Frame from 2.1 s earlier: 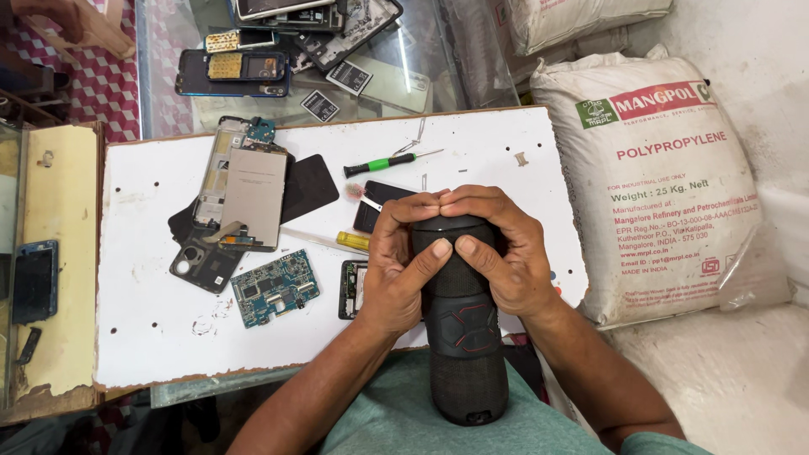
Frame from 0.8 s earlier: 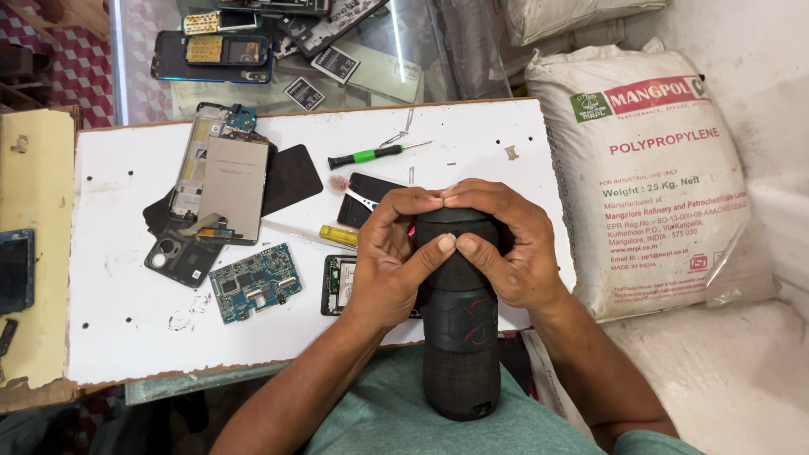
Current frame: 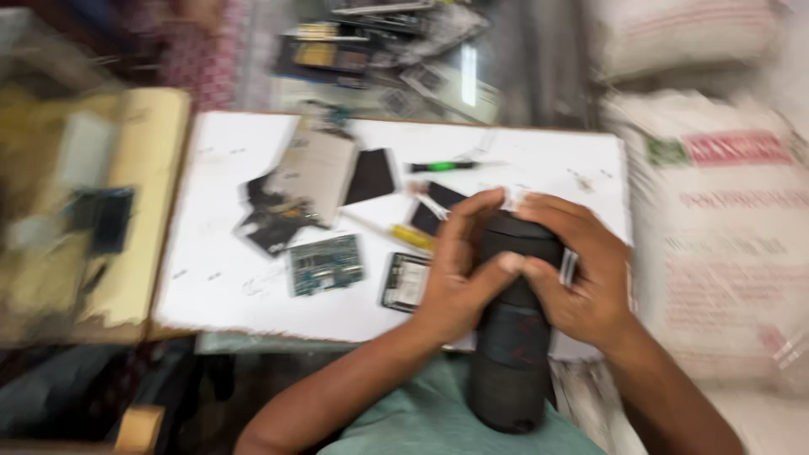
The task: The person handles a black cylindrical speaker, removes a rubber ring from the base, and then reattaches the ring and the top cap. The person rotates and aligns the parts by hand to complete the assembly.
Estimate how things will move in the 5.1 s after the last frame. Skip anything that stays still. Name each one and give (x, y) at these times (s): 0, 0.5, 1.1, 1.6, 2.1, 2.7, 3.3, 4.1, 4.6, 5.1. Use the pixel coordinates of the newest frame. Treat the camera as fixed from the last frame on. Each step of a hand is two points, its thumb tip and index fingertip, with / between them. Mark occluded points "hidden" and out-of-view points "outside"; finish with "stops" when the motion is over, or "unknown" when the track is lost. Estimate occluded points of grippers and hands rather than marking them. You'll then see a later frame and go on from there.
black cylindrical speaker: (513, 324) (522, 268) (314, 383) (295, 351) (329, 347) (332, 349) (350, 353) (282, 377) (253, 394) (244, 391)
left hand: (512, 262)/(493, 200) (535, 319)/(533, 255) (336, 414)/(303, 313) (336, 393)/(298, 304) (327, 328)/(345, 285) (307, 304)/(377, 295) (336, 311)/(395, 262) (228, 349)/(298, 264) (186, 368)/(255, 285) (165, 365)/(234, 275)
right hand: (519, 256)/(531, 212) (579, 211)/(565, 146) (386, 419)/(284, 339) (347, 363)/(270, 282) (340, 260)/(316, 243) (347, 240)/(313, 230) (370, 251)/(328, 247) (434, 317)/(410, 252) (444, 316)/(424, 263) (470, 282)/(450, 227)

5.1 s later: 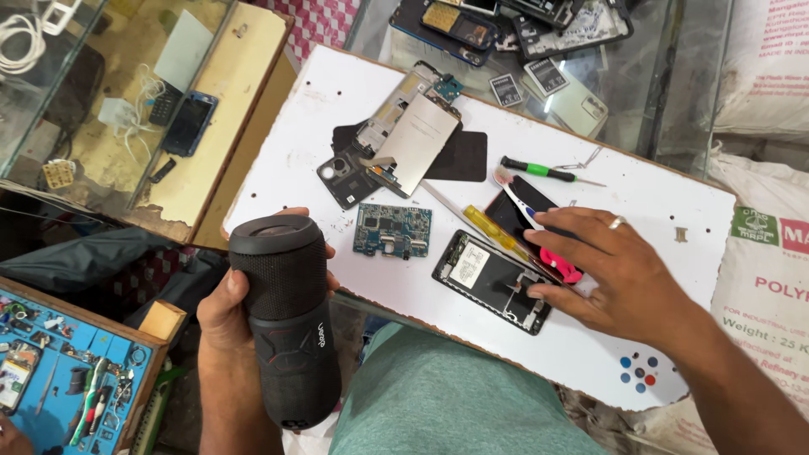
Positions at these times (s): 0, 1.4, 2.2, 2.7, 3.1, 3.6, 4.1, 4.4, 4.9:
black cylindrical speaker: (291, 326) (393, 337) (356, 362) (362, 357) (366, 353) (369, 364) stops
left hand: (235, 279)/(306, 213) (425, 284)/(445, 236) (383, 408)/(343, 276) (390, 392)/(386, 284) (394, 391)/(392, 285) (404, 392)/(386, 297) (391, 391)/(402, 297) (392, 390)/(398, 306) (393, 398)/(403, 303)
right hand: (532, 296)/(531, 235) (462, 339)/(429, 252) (419, 340)/(356, 273) (439, 344)/(383, 239) (444, 263)/(370, 190) (389, 304)/(312, 252) (452, 290)/(321, 196) (392, 425)/(273, 284) (453, 299)/(347, 202)

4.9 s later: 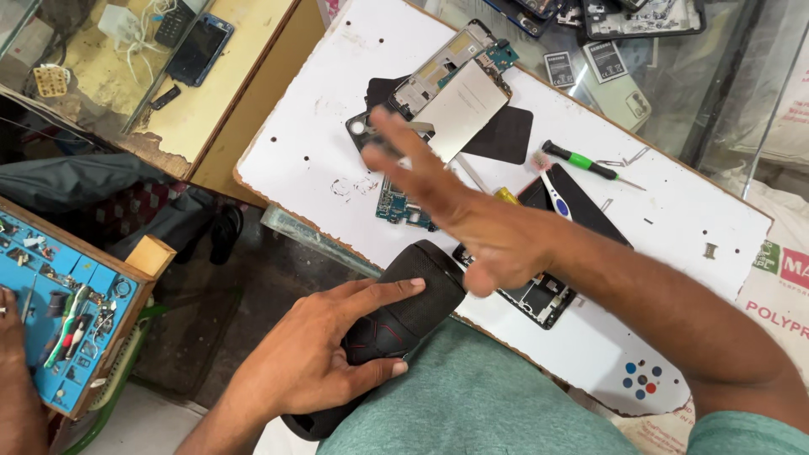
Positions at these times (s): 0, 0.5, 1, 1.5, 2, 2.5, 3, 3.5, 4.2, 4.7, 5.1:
black cylindrical speaker: (377, 336) (379, 336) (377, 335) (374, 312) (420, 278) (419, 279) (422, 283) (422, 286) (423, 285) (426, 292) (426, 294)
left hand: (400, 372)/(421, 278) (400, 367)/(419, 277) (400, 373)/(417, 282) (399, 355)/(356, 233) (453, 293)/(384, 162) (442, 268)/(394, 150) (438, 246)/(410, 154) (443, 240)/(403, 163) (444, 240)/(394, 150) (445, 248)/(417, 166) (447, 249)/(416, 172)
right hand: (494, 286)/(384, 163) (412, 245)/(406, 158) (515, 256)/(404, 110) (431, 332)/(404, 207) (459, 274)/(418, 187) (435, 233)/(410, 161) (432, 231)/(412, 167) (430, 221)/(410, 161) (408, 224)/(406, 156) (415, 232)/(415, 165) (418, 232)/(421, 165)

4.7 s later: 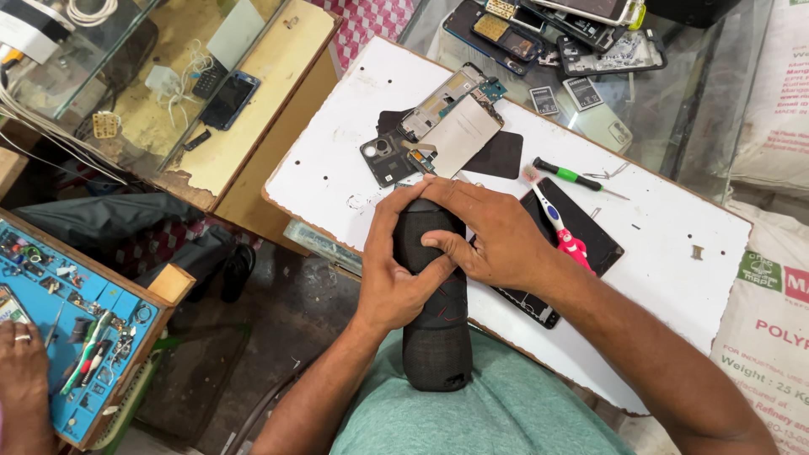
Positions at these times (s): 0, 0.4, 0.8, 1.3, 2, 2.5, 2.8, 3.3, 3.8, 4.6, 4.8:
black cylindrical speaker: (434, 298) (433, 301) (432, 302) (390, 241) (446, 196) (502, 227) (510, 245) (504, 255) (533, 261) (533, 280) (534, 283)
left hand: (450, 259)/(422, 185) (452, 260)/(422, 190) (452, 260)/(422, 190) (373, 205)/(320, 150) (389, 207)/(326, 156) (433, 253)/(425, 179) (409, 249)/(445, 213) (402, 208)/(450, 208) (472, 268)/(483, 223) (467, 275)/(479, 239) (469, 280)/(478, 245)
right hand: (422, 243)/(421, 184) (425, 245)/(426, 185) (426, 246)/(429, 184) (448, 248)/(439, 165) (503, 265)/(515, 172) (583, 270)/(562, 189) (576, 280)/(570, 198) (586, 300)/(565, 228) (636, 232)/(566, 223) (659, 279)/(579, 259) (666, 286)/(584, 266)

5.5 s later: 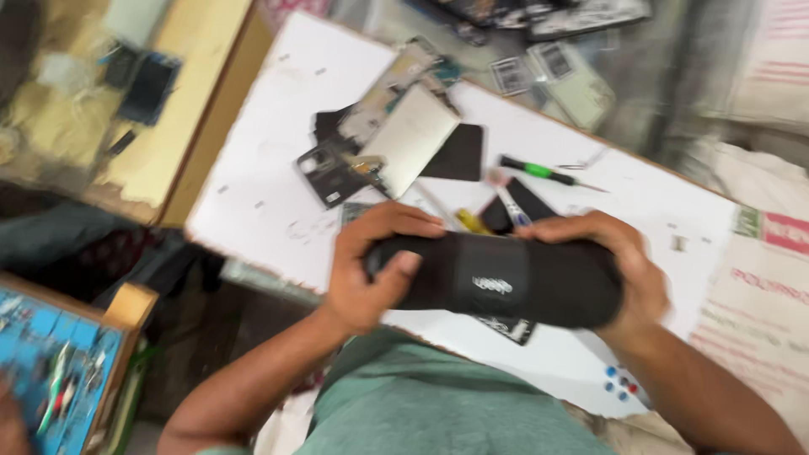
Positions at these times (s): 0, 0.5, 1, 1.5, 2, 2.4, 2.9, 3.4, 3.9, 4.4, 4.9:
black cylindrical speaker: (493, 277) (505, 251) (485, 236) (461, 220) (455, 196) (443, 225) (454, 203) (458, 187) (497, 195) (521, 194) (515, 183)
left hand: (409, 264)/(427, 235) (340, 183)/(419, 179) (332, 172)/(394, 159) (381, 210)/(375, 148) (351, 166)/(402, 160) (355, 146)/(416, 161) (349, 197)/(377, 130) (404, 239)/(356, 129) (441, 262)/(394, 143) (468, 276)/(419, 135) (454, 203)/(404, 82)
right hand: (631, 246)/(547, 238) (676, 227)/(572, 171) (558, 282)/(567, 156) (616, 276)/(574, 151) (531, 289)/(580, 162) (497, 307)/(570, 216) (528, 280)/(585, 168) (559, 229)/(558, 145) (592, 228)/(585, 145) (619, 198)/(568, 164) (640, 185)/(533, 208)

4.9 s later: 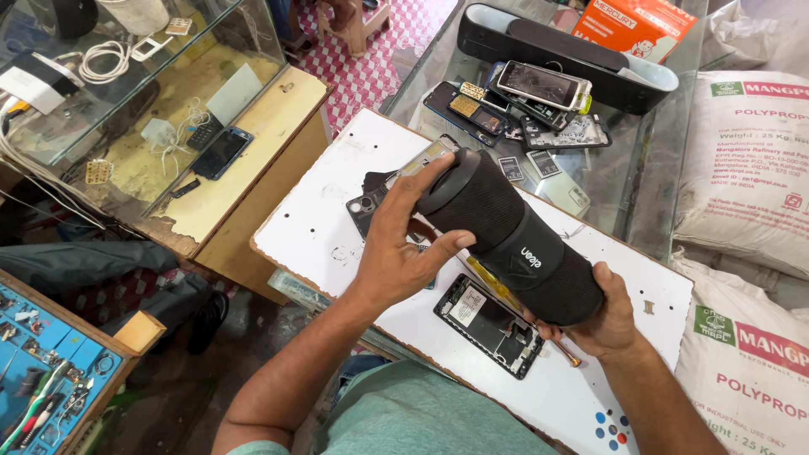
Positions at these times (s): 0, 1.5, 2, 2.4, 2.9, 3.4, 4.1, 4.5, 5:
black cylindrical speaker: (516, 243) (499, 264) (541, 264) (521, 281) (518, 308) (477, 376) hidden hidden (478, 325)
left hand: (474, 239)/(448, 156) (473, 245)/(477, 145) (495, 265)/(493, 195) (428, 202)/(488, 239) (416, 273)/(472, 262) (404, 373)/(404, 374) (370, 395)/(369, 395) (382, 385)/(380, 389) (401, 294)/(420, 293)
right hand: (611, 260)/(529, 278) (580, 302)/(510, 280) (626, 296)/(598, 235) (607, 300)/(566, 260) (619, 333)/(565, 290) (569, 403)/(540, 392) outside (537, 422)/(528, 437) (596, 345)/(533, 329)

